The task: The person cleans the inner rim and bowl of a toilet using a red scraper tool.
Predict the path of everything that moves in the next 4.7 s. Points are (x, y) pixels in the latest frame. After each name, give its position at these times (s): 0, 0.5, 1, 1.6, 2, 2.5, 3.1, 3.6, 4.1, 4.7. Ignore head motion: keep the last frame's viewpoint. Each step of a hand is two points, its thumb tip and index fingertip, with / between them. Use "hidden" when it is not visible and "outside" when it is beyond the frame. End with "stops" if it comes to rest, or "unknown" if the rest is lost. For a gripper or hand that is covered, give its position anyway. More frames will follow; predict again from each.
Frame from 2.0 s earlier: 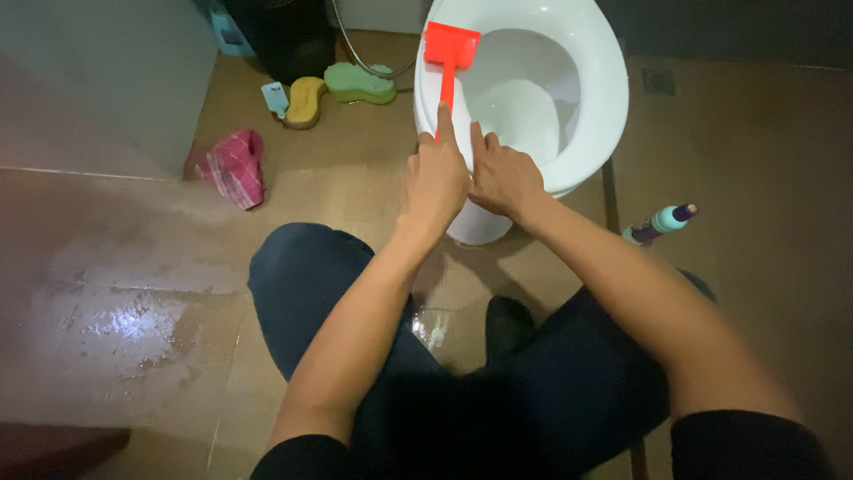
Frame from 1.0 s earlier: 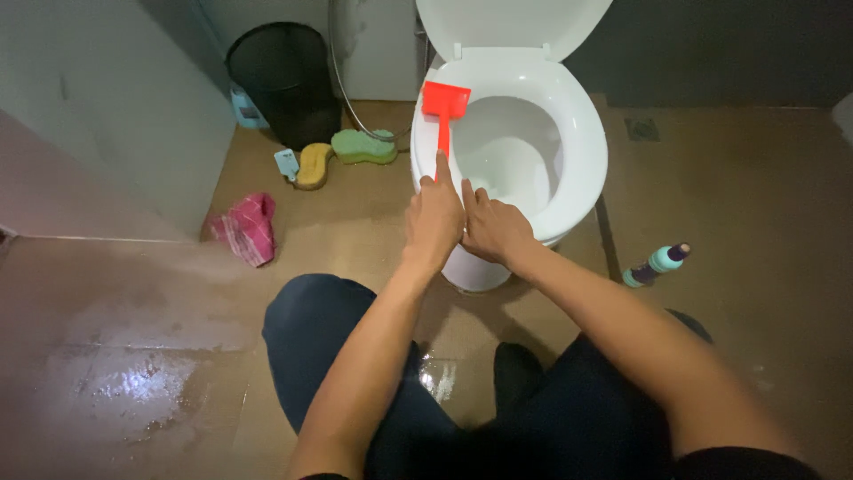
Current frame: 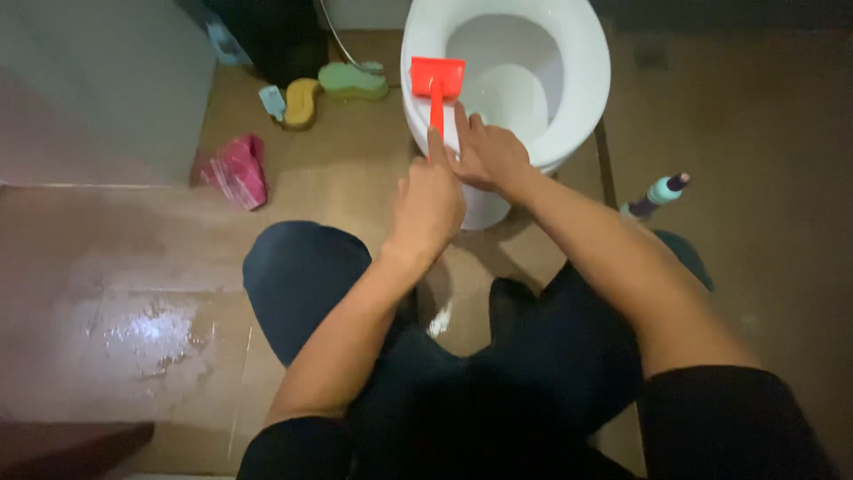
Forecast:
red long-handled scraper brush: (437, 109) (437, 109) (430, 81) (433, 54) (433, 48) (434, 68) (433, 99) (431, 90) (433, 79) (433, 79)
left hand: (451, 171)/(428, 130) (447, 184)/(426, 131) (424, 158)/(408, 99) (433, 135)/(414, 78) (434, 129)/(412, 70) (438, 149)/(415, 90) (435, 166)/(416, 115) (434, 155)/(414, 107) (441, 142)/(414, 97) (430, 132)/(412, 95)

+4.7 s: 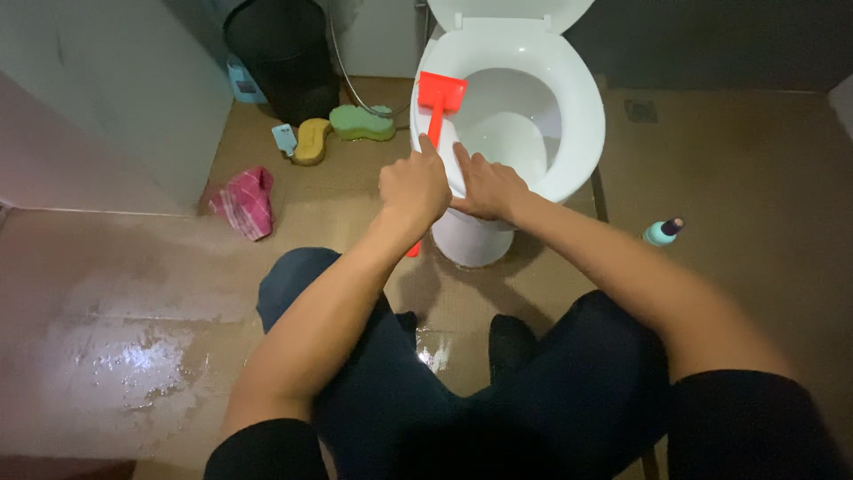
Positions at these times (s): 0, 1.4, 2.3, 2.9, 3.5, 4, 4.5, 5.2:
red long-handled scraper brush: (436, 124) (438, 76) (425, 101) (438, 121) (447, 160) (480, 186) (513, 190) (569, 175)
left hand: (433, 173)/(415, 139) (433, 135)/(422, 87) (423, 157)/(414, 118) (440, 195)/(437, 175) (462, 223)/(450, 214) (487, 246)/(479, 244) (500, 258)/(493, 259) (535, 220)/(534, 203)
right hand: (441, 203)/(459, 143) (445, 196)/(460, 144) (443, 193)/(456, 144) (444, 177)/(429, 140) (459, 215)/(441, 184) (484, 237)/(471, 203) (503, 239)/(494, 209) (550, 200)/(549, 184)

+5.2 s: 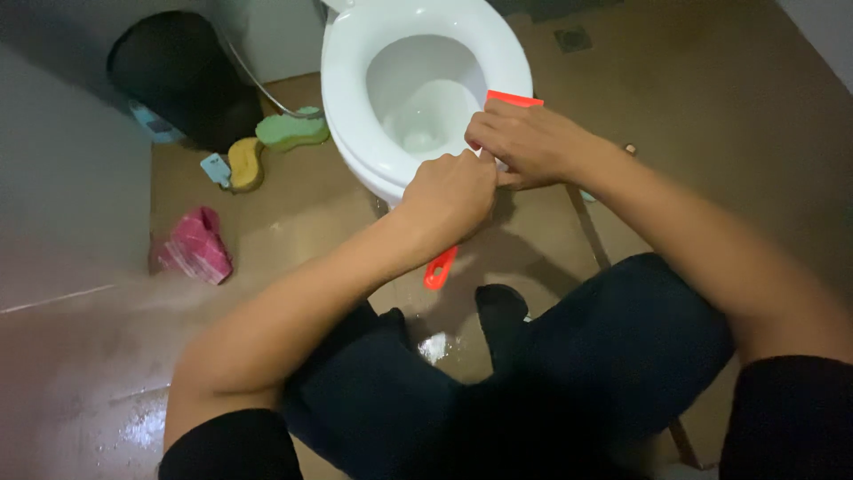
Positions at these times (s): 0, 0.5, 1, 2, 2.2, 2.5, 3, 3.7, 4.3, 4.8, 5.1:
red long-handled scraper brush: (500, 132) (513, 102) (515, 91) (509, 46) (507, 45) (497, 29) (487, 8) outside (432, 4) (415, 1) (406, 4)
left hand: (478, 189)/(472, 172) (502, 151)/(502, 126) (508, 131)/(496, 103) (502, 92)/(498, 127) (499, 92)/(500, 122) (494, 85)/(496, 106) (483, 67)/(486, 90) (471, 42)/(475, 64) (435, 53)/(446, 71) (425, 55)/(432, 75) (413, 55)/(424, 75)
right hand: (489, 163)/(482, 146) (506, 144)/(501, 114) (508, 138)/(501, 96) (507, 89)/(495, 51) (510, 75)/(492, 56) (492, 57)/(487, 38) (483, 35)/(477, 18) (467, 8)/outside (436, 26)/(423, 5) (420, 22)/(410, 7) (412, 25)/(400, 6)

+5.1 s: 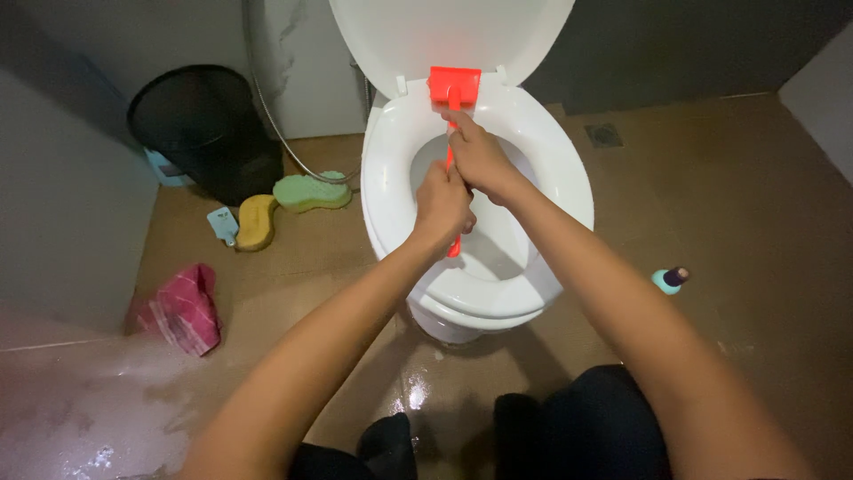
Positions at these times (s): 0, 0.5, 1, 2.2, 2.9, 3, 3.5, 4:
red long-handled scraper brush: (453, 115) (430, 117) (411, 124) (405, 161) (420, 183) (422, 187) (443, 205) (476, 229)
left hand: (455, 161)/(463, 179) (434, 168)/(441, 186) (416, 178)/(421, 196) (413, 185)/(422, 209) (438, 201)/(441, 219) (442, 203)/(447, 222) (473, 228)/(478, 234) (512, 244)/(520, 261)
right hand: (456, 133)/(445, 113) (430, 139)/(423, 120) (412, 149)/(402, 130) (404, 156)/(388, 160) (425, 166)/(403, 179) (429, 170)/(406, 182) (449, 184)/(424, 201) (471, 208)/(453, 226)

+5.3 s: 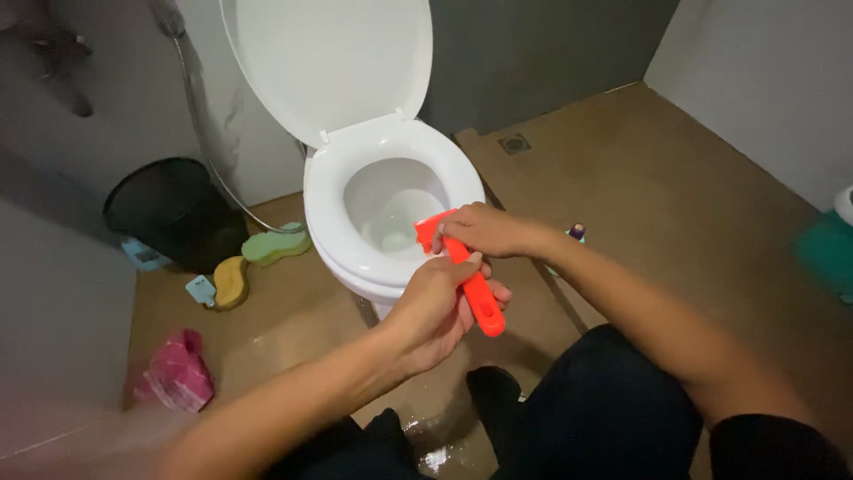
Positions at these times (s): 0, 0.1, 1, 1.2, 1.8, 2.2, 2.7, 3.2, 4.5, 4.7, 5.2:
red long-handled scraper brush: (449, 244) (451, 243) (470, 219) (467, 214) (456, 188) (450, 181) (445, 168) (437, 153) (394, 141) (386, 145) (376, 146)
left hand: (472, 253)/(483, 267) (473, 253)/(484, 263) (483, 229)/(495, 243) (481, 227)/(490, 243) (464, 210)/(471, 219) (458, 208)/(465, 216) (454, 197)/(462, 203) (448, 185)/(453, 193) (409, 173)/(417, 181) (402, 180)/(411, 180) (393, 180)/(404, 183)
right hand: (447, 231)/(443, 248) (448, 229)/(444, 247) (463, 206)/(456, 224) (462, 201)/(452, 217) (450, 180)/(441, 194) (446, 173)/(438, 188) (442, 162)/(434, 176) (435, 150)/(428, 162) (398, 158)/(382, 152) (390, 161)/(374, 156) (381, 161)/(367, 155)

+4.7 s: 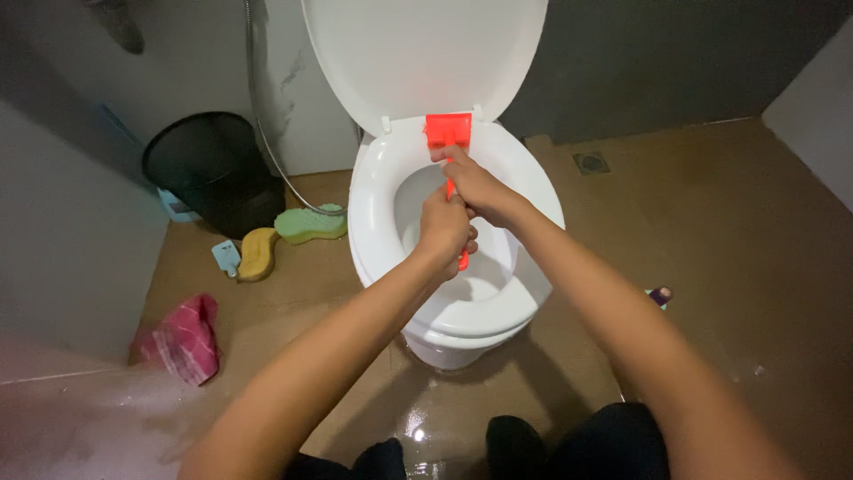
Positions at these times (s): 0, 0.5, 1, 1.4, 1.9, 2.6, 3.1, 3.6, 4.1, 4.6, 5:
red long-handled scraper brush: (449, 153) (438, 152) (415, 160) (390, 170) (373, 185) (377, 215) (387, 233) (400, 248) (415, 258) (441, 273) (452, 280)
left hand: (461, 197)/(470, 199) (450, 195)/(462, 200) (426, 205)/(435, 212) (400, 222)/(407, 224) (388, 229)/(394, 236) (396, 256)/(401, 257) (419, 278)/(419, 273) (434, 291)/(437, 282) (452, 292)/(460, 287) (493, 308)/(499, 301) (506, 314)/(520, 312)
right hand: (450, 171)/(432, 161) (441, 169)/(425, 159) (410, 176)/(411, 182) (382, 185)/(382, 198) (363, 197)/(368, 208) (374, 229)/(377, 236) (387, 244)/(387, 252) (400, 256)/(402, 265) (420, 268)/(422, 275) (456, 287)/(455, 291) (470, 292)/(461, 298)

